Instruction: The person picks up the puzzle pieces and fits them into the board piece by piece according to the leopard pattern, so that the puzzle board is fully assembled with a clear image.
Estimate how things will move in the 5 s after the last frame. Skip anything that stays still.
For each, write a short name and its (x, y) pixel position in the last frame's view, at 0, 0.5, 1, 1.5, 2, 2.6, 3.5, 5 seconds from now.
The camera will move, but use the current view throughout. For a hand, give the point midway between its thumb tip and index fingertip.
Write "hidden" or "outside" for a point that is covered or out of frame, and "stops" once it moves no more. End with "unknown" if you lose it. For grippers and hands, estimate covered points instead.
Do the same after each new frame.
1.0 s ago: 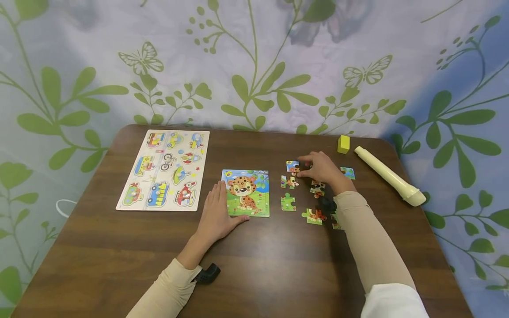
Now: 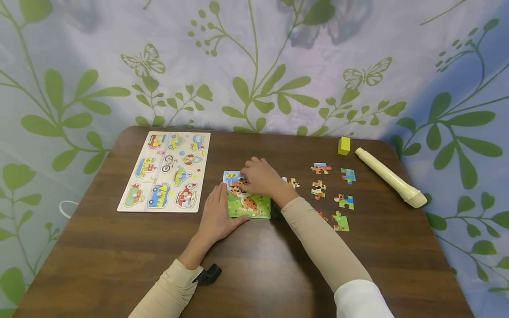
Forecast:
puzzle piece with leopard forehead and sky: (321, 168) (321, 168) (321, 168) (321, 168) (319, 168) (321, 169) (267, 175) (242, 178)
right hand: (244, 181) (238, 183) (238, 182) (243, 182) (319, 168) (330, 171) (278, 179) (242, 182)

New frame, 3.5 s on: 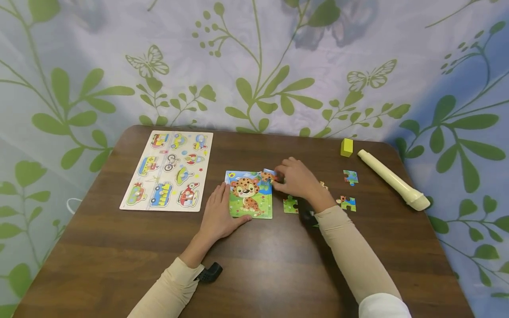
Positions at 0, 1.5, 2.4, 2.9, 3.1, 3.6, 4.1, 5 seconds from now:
puzzle piece with leopard forehead and sky: (269, 176) (244, 179) (249, 177) stops
blue corner puzzle piece with green foliage: (351, 178) (351, 178) (351, 178) (351, 178) (351, 178) (350, 178) (312, 174) (264, 180)
right hand: (280, 180) (244, 183) (257, 184) (275, 176) (323, 171) (358, 177) (319, 176) (267, 182)

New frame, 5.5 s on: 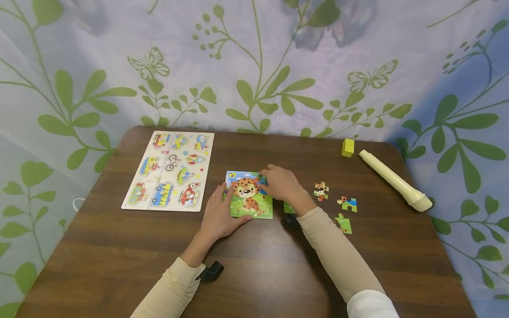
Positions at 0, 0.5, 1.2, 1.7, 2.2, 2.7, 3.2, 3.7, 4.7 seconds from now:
puzzle piece with leopard cheek and greenery: hidden hidden (291, 184) (287, 183) (239, 190) (236, 191) stops
right hand: (261, 182) (264, 184) (299, 187) (293, 189) (247, 194) (241, 194) (242, 197) (316, 188) (327, 194)

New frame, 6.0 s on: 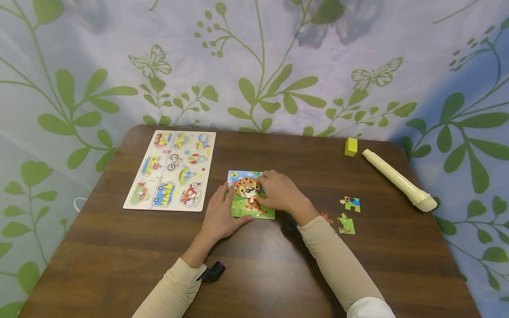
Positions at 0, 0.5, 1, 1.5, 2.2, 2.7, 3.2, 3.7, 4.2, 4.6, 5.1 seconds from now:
blue and green edge puzzle piece with orange tab: (352, 204) (352, 204) (352, 204) (352, 204) (352, 204) (352, 204) (351, 204) (318, 194) (268, 192) stops
right hand: (262, 195) (254, 192) (252, 193) (249, 194) (251, 195) (338, 198) (362, 208) (328, 201) (276, 198) (274, 198) (272, 196)

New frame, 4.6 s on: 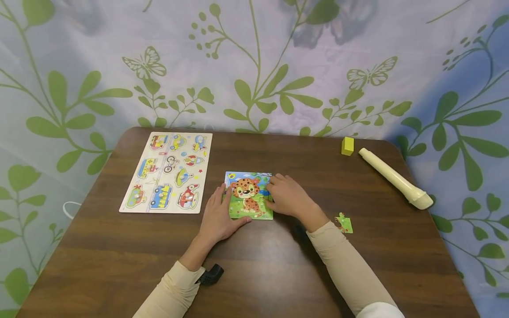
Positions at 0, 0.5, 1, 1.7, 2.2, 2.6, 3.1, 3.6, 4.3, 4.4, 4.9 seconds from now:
green grass corner puzzle piece: (292, 204) (292, 204) (292, 204) (292, 204) (292, 204) (291, 207) (247, 206) (234, 208) stops
right hand: (271, 199) (269, 197) (268, 200) (259, 197) (302, 201) (299, 211) (260, 207) (243, 207) (238, 208) (237, 209) (248, 210)

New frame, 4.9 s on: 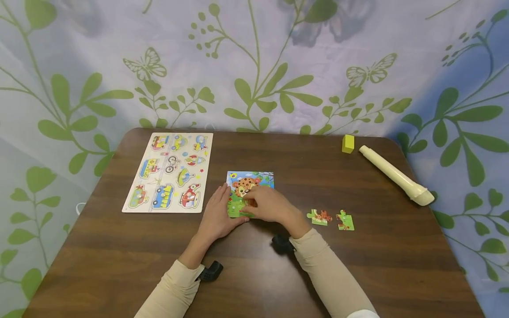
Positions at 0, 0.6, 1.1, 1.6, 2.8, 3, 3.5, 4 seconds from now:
puzzle piece with leopard front paws: (320, 217) (319, 218) (284, 212) (249, 208) stops
green corner puzzle piece with leopard hind paw: (345, 222) (345, 222) (345, 222) (345, 222) (344, 222) (343, 222) (328, 216) (264, 209)
right hand: (249, 209) (329, 223) (296, 218) (261, 210) (303, 208) (341, 218) (335, 221) (273, 212)

